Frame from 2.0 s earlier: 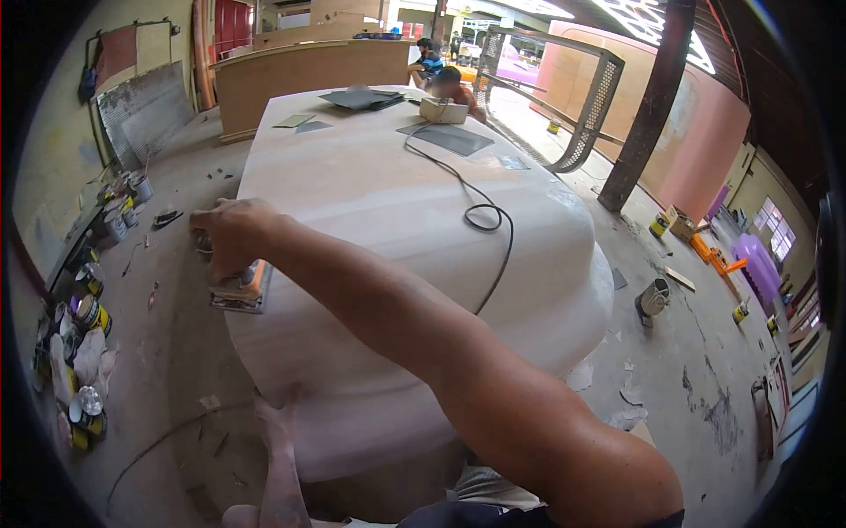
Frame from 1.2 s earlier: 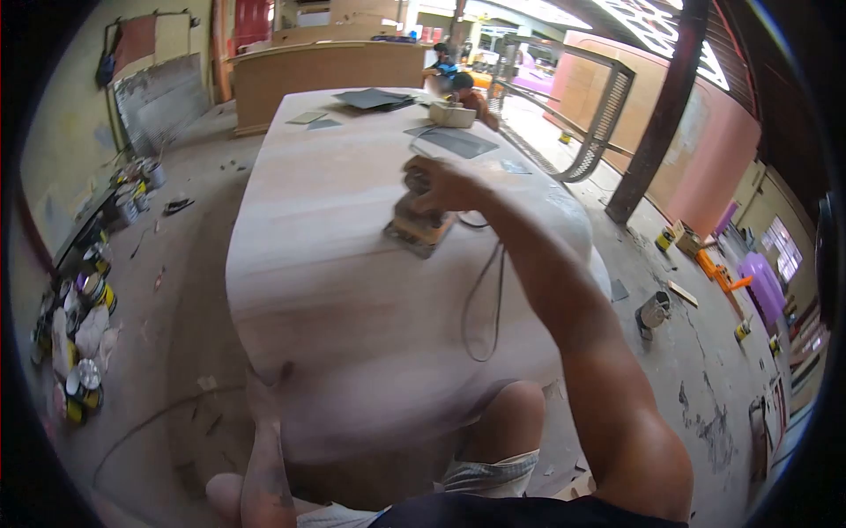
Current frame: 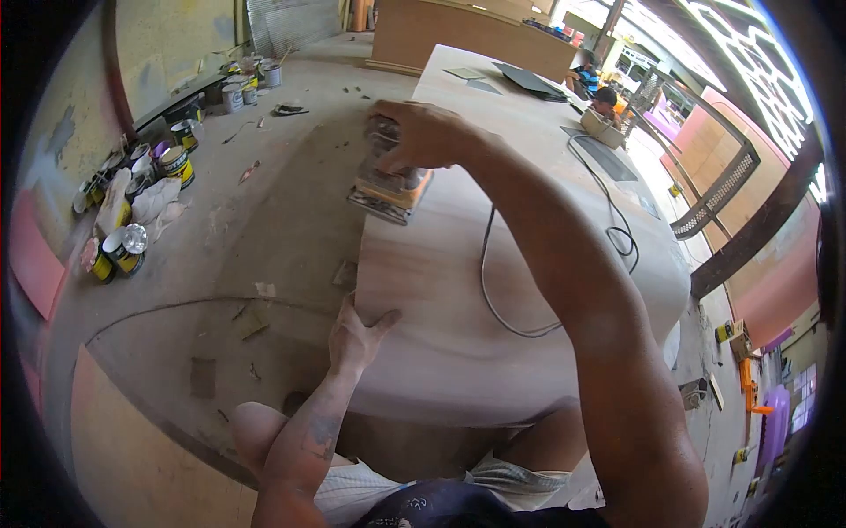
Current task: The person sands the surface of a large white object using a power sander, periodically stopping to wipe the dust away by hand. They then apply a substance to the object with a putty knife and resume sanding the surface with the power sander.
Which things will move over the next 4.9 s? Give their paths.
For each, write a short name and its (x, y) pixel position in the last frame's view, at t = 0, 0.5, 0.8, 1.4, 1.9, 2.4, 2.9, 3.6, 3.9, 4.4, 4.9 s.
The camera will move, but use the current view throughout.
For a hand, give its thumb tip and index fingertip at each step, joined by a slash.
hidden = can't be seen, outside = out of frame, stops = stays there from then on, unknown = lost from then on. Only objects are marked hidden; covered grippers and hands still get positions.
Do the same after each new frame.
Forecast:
orange and gray power sander: (390, 178) (587, 217) (551, 197) (391, 127) (429, 158) (410, 129) (374, 159) (391, 153) (446, 174) (491, 186) (380, 164)
right hand: (383, 167)/(371, 119) (592, 206)/(592, 169) (559, 188)/(556, 153) (378, 113)/(385, 87) (425, 142)/(428, 117) (405, 115)/(407, 93) (373, 144)/(362, 110) (384, 138)/(385, 101) (451, 162)/(438, 126) (501, 174)/(479, 134) (377, 152)/(358, 120)

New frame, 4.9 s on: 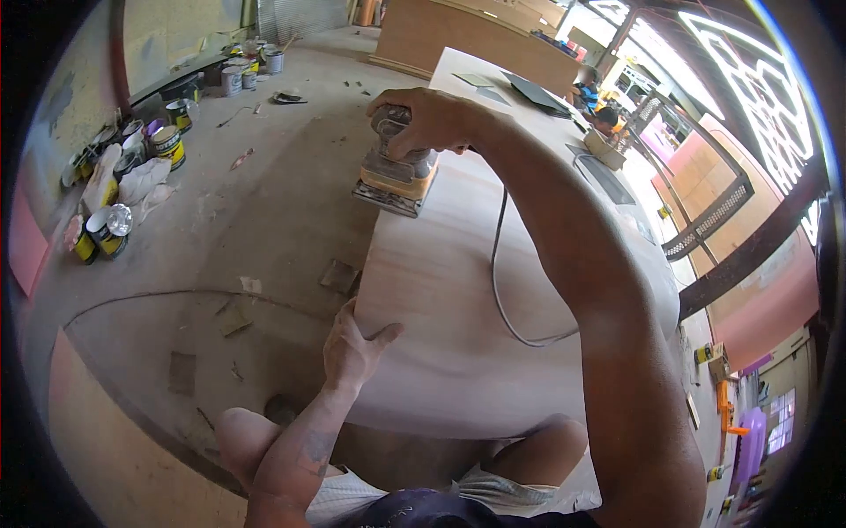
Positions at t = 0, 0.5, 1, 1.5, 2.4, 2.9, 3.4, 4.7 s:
orange and gray power sander: (397, 172) (574, 235) (532, 222) (426, 194) (560, 238) (404, 200) (602, 263) (525, 241)
right hand: (396, 159)/(376, 120) (587, 229)/(576, 186) (540, 221)/(528, 171) (419, 182)/(408, 129) (568, 233)/(563, 184) (395, 189)/(384, 132) (614, 259)/(614, 217) (540, 239)/(530, 185)

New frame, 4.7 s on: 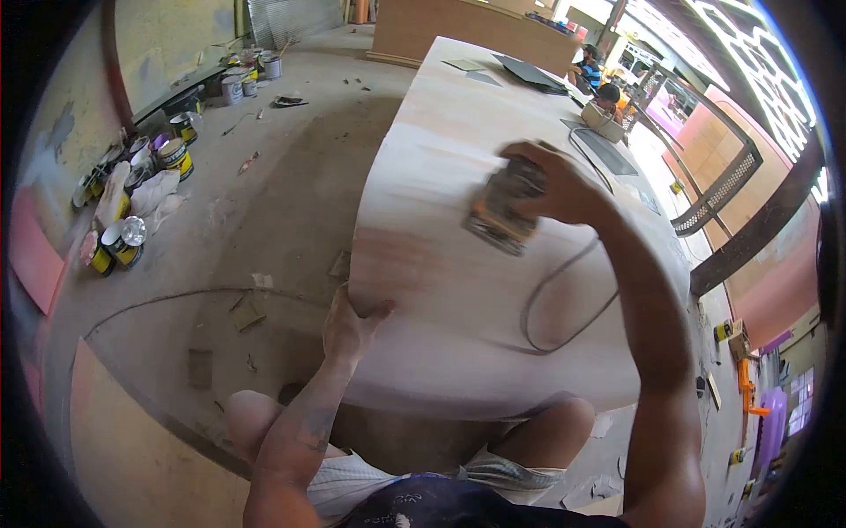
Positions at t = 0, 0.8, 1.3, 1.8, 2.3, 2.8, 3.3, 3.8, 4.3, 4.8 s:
orange and gray power sander: (505, 209) (458, 170) (414, 180) (602, 233) (447, 206) (491, 246) (608, 280) (477, 243) (525, 219) (531, 196)
left hand: (392, 304)/(355, 288) (393, 306)/(353, 288) (396, 306)/(357, 285) (394, 305)/(355, 285) (394, 305)/(351, 284) (394, 307)/(358, 286) (387, 302)/(351, 288) (341, 290)/(334, 276) (369, 229)/(348, 197) (455, 188)/(440, 159)
right hand: (519, 205)/(504, 153) (462, 161)/(447, 120) (415, 167)/(398, 119) (616, 231)/(616, 191) (460, 208)/(445, 149) (492, 271)/(492, 204) (613, 291)/(643, 255) (456, 268)/(479, 208) (531, 185)/(541, 141) (502, 169)/(518, 121)

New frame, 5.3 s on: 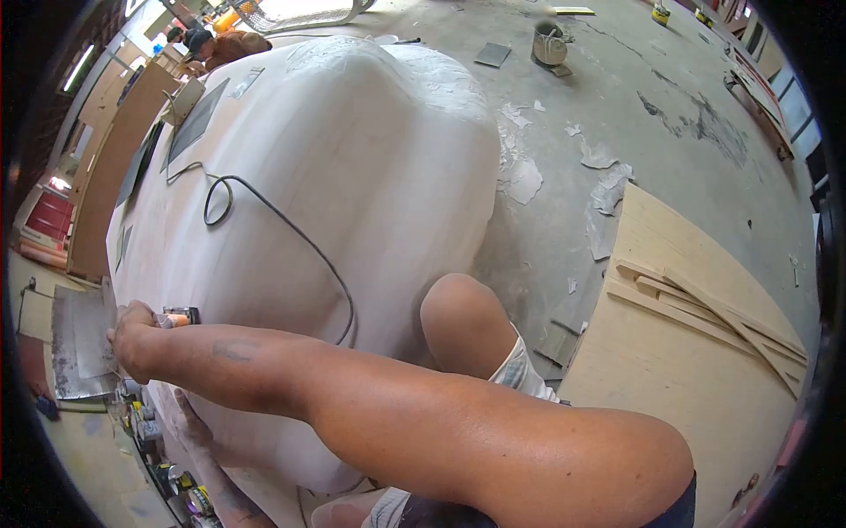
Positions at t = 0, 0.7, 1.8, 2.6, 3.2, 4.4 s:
orange and gray power sander: (173, 318) (166, 331) (166, 277) (194, 243) (193, 233) (195, 245)
yellow paint can with brown paper cover: hidden hidden (460, 443) (460, 443) (488, 428) (416, 459)
left hand: (174, 394)/(162, 386) (180, 393)/(160, 388) (284, 386)/(251, 340) (373, 510)/(377, 502) (489, 427)/(493, 420) (435, 452)/(430, 457)
right hand: (148, 377)/(122, 337) (143, 348)/(130, 311) (153, 270)/(139, 247) (178, 240)/(167, 215) (171, 239)/(159, 210) (176, 246)/(165, 210)

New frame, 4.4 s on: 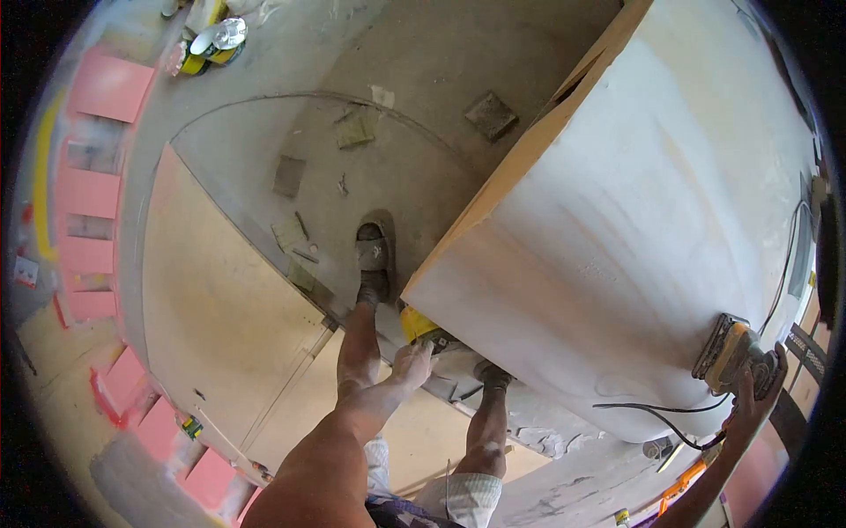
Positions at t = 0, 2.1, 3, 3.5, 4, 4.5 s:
orange and gray power sander: (734, 356) (760, 252) (709, 233) (600, 216) hidden hidden
yellow paint can with brown paper cover: (426, 335) (86, 177) (91, 95) hidden hidden hidden
left hand: (436, 361)/(427, 349) (97, 197)/(100, 192) (109, 82)/(105, 100) unknown
right hand: (746, 366)/(775, 347) (758, 247)/(781, 213) (710, 249)/(757, 224) (605, 213)/(689, 260) unknown

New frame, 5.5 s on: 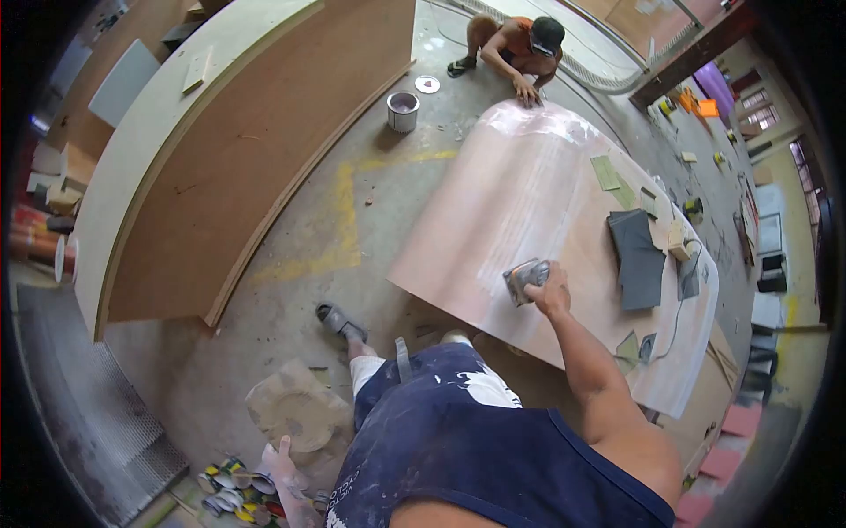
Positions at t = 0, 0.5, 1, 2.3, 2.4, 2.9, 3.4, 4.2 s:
orange and gray power sander: (527, 280) (510, 288) (509, 281) (514, 298) (517, 303) (512, 287) (513, 289) (515, 277)
yellow paint can with brown paper cover: (299, 411) (236, 310) (299, 197) (360, 263) (357, 262) (353, 255) stops
left hand: (286, 438)/(280, 438) (217, 316)/(213, 323) (282, 189)/(270, 195) (351, 258)/(348, 254) (349, 251)/(348, 248) (443, 183)/(436, 182) (458, 211)/(448, 181) (494, 197)/(495, 182)
right hand: (528, 288)/(546, 265) (509, 292)/(541, 285) (508, 291)/(533, 282) (511, 302)/(537, 295) (511, 307)/(536, 302) (506, 292)/(531, 286) (506, 296)/(531, 289) (507, 287)/(531, 280)

